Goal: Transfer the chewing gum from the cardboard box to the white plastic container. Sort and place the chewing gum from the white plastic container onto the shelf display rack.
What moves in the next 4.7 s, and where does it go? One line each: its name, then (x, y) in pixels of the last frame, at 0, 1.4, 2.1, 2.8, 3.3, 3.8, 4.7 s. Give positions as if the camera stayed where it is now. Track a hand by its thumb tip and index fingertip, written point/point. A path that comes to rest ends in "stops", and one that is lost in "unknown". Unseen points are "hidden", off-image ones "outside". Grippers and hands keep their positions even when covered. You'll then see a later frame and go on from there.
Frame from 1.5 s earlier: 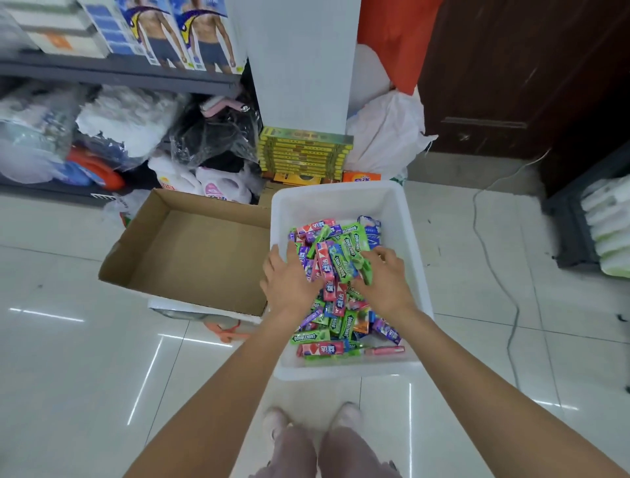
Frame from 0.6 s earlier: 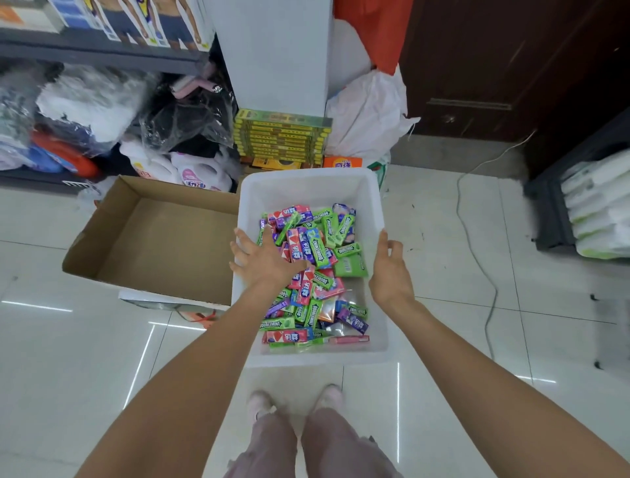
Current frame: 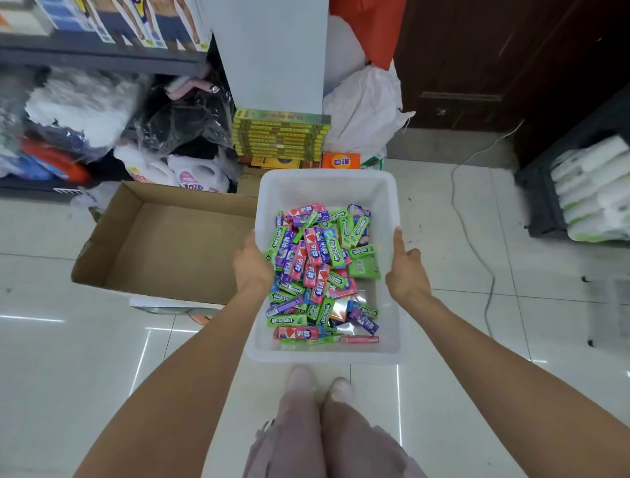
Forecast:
white plastic container: (326, 264) (598, 188) outside outside outside outside outside
left hand: (261, 262)/(252, 233) (530, 165)/(520, 125) outside outside outside outside outside
right hand: (399, 275)/(402, 225) outside outside outside outside outside outside

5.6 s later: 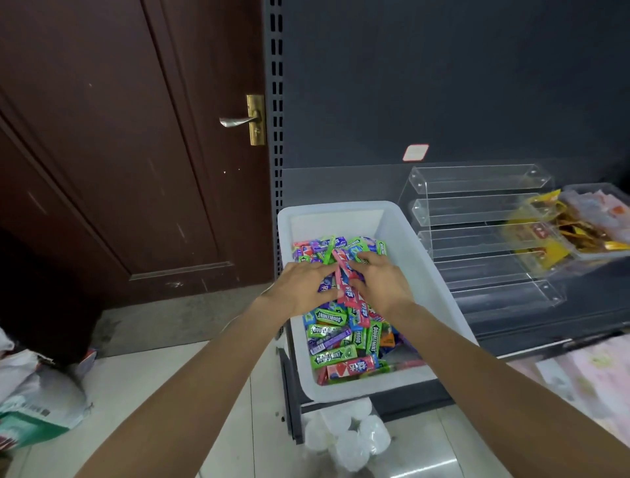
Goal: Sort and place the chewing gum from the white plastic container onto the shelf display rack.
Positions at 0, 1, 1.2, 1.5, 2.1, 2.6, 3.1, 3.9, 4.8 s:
pink gum pack: hidden (321, 250) (313, 258) (312, 260) (369, 202) (421, 203) (397, 204) (452, 223) (464, 190)
pink gum pack: hidden hidden hidden (351, 274) (386, 205) (411, 215) (413, 204) (460, 225) (494, 184)
left hand: (343, 291)/(338, 260) (319, 250)/(320, 236) (311, 254)/(312, 244) (311, 254)/(309, 244) (366, 198)/(367, 191) (421, 201)/(417, 194) (396, 200)/(393, 194) (450, 220)/(451, 211) (464, 189)/(452, 182)
right hand: (351, 275)/(349, 257) (348, 294)/(346, 262) (346, 306)/(337, 264) (354, 266)/(350, 265) (387, 206)/(396, 206) (419, 206)/(416, 202) (421, 195)/(425, 186) (477, 220)/(470, 220) (513, 185)/(504, 180)

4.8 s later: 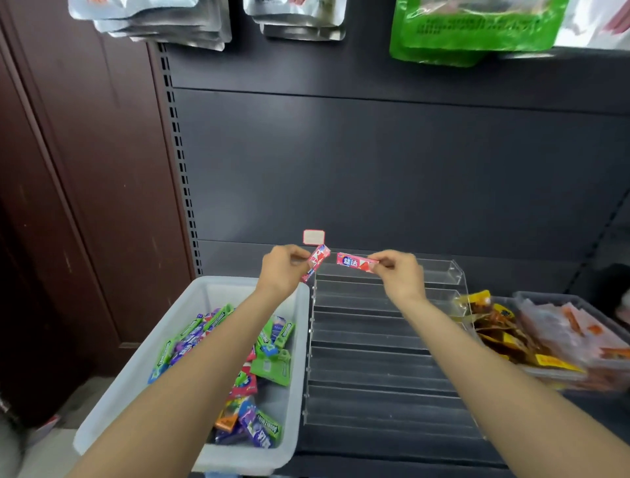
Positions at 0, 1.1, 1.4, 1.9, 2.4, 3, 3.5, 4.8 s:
pink gum pack: (315, 262) (319, 250) (333, 249) (334, 259) stops
pink gum pack: (357, 262) (336, 261) stops
pink gum pack: hidden hidden hidden hidden hidden (201, 340) (199, 334) (243, 292)
pink gum pack: hidden hidden hidden hidden hidden hidden (250, 339) (288, 303)
left hand: (312, 261)/(309, 255) (312, 248)/(313, 244) (322, 247)/(324, 239) (320, 266)/(317, 250) (309, 259)/(305, 250) (200, 347)/(201, 333) (197, 341)/(199, 327) (232, 302)/(233, 290)
right hand: (373, 264)/(365, 259) (353, 252)/(348, 250) (341, 251)/(340, 243) (351, 257)/(353, 256) (345, 256)/(346, 254) (241, 340)/(235, 321) (238, 350)/(242, 314) (293, 302)/(293, 292)

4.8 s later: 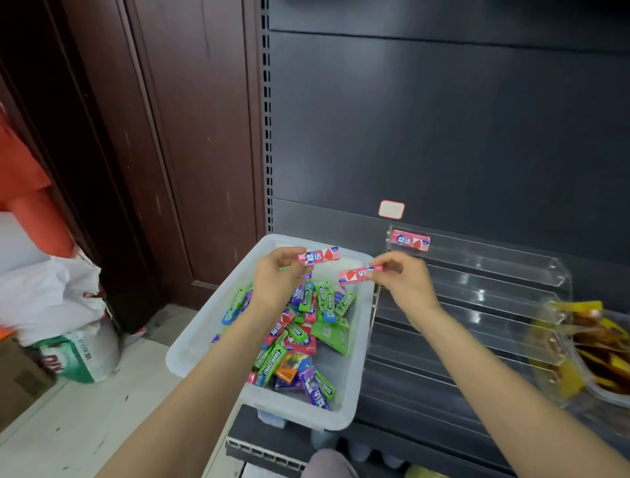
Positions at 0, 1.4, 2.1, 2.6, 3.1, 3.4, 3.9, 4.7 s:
pink gum pack: (319, 256) (380, 209) (423, 223) (414, 230) stops
pink gum pack: (360, 274) (403, 234) (410, 235) stops
pink gum pack: hidden hidden hidden hidden hidden (315, 303) (327, 293) (348, 276)
pink gum pack: (279, 326) (279, 326) (279, 326) (279, 326) (279, 326) (279, 326) (279, 326) (309, 304)
left hand: (306, 264)/(307, 252) (365, 212)/(368, 203) (386, 227)/(384, 213) (388, 238)/(391, 229) (370, 244)/(374, 237) (293, 274)/(299, 264) (283, 303)/(279, 278) (319, 285)/(312, 284)
right hand: (365, 274)/(368, 265) (406, 236)/(401, 233) (437, 225)/(435, 221) (427, 238)/(422, 231) (406, 242)/(405, 233) (340, 273)/(335, 261) (303, 319)/(309, 278) (360, 270)/(361, 266)

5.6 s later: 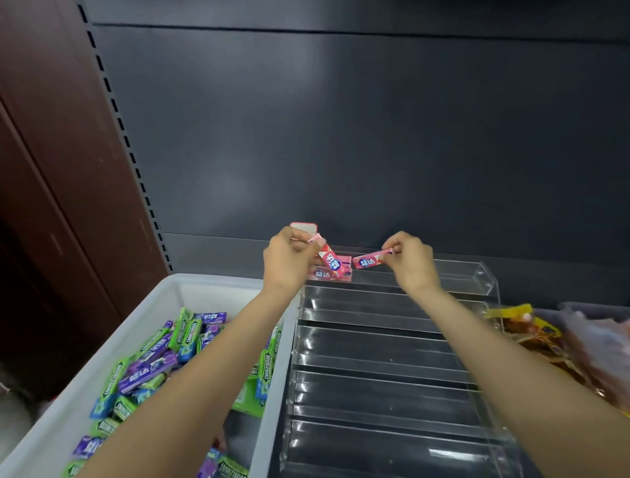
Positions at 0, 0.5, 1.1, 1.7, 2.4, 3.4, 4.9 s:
pink gum pack: (327, 253) (329, 256) (367, 264) (374, 265) stops
purple gum pack: hidden hidden hidden hidden hidden (127, 393) (279, 345)
purple gum pack: (149, 373) (149, 373) (149, 373) (149, 373) (149, 373) (141, 375) (242, 328)
left hand: (321, 237)/(311, 241) (326, 237)/(316, 241) (368, 241)/(359, 239) (334, 271)/(340, 253) (331, 267)/(334, 249) (158, 402)/(152, 349) (263, 314)/(248, 282)
right hand: (382, 255)/(383, 251) (386, 261)/(385, 261) (360, 269)/(358, 240) (383, 263)/(391, 259) (376, 264)/(379, 260) (193, 392)/(206, 340) (313, 324)/(321, 281)

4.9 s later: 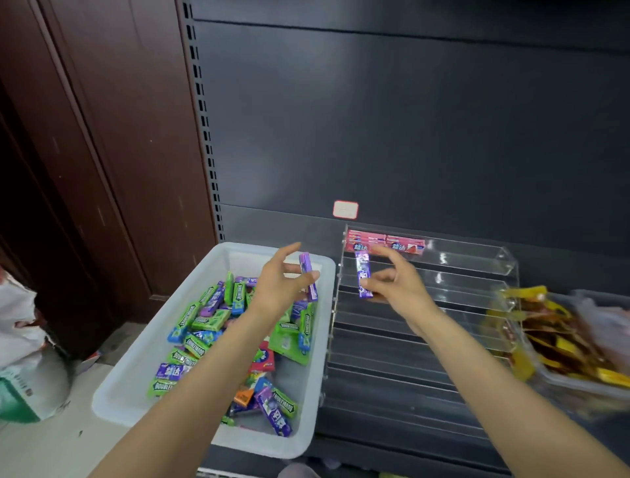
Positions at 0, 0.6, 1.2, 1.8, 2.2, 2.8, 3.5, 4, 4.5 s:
purple gum pack: (363, 271) (382, 254) (367, 264) (377, 257) stops
purple gum pack: (308, 276) (328, 266) (322, 266) (345, 260) (372, 258) (370, 266) (362, 267) stops
left hand: (319, 271)/(305, 245) (331, 255)/(324, 246) (325, 255)/(318, 247) (346, 247)/(329, 251) (357, 249)/(355, 238) (346, 276)/(346, 245) (345, 272)/(343, 247) (344, 273)/(342, 249) (338, 270)/(339, 249)
right hand: (360, 283)/(366, 249) (382, 261)/(392, 255) (382, 264)/(384, 266) (350, 274)/(350, 263) (362, 272)/(365, 234) (372, 262)/(375, 258) (370, 272)/(371, 267) (376, 273)/(387, 269) (378, 269)/(383, 265)

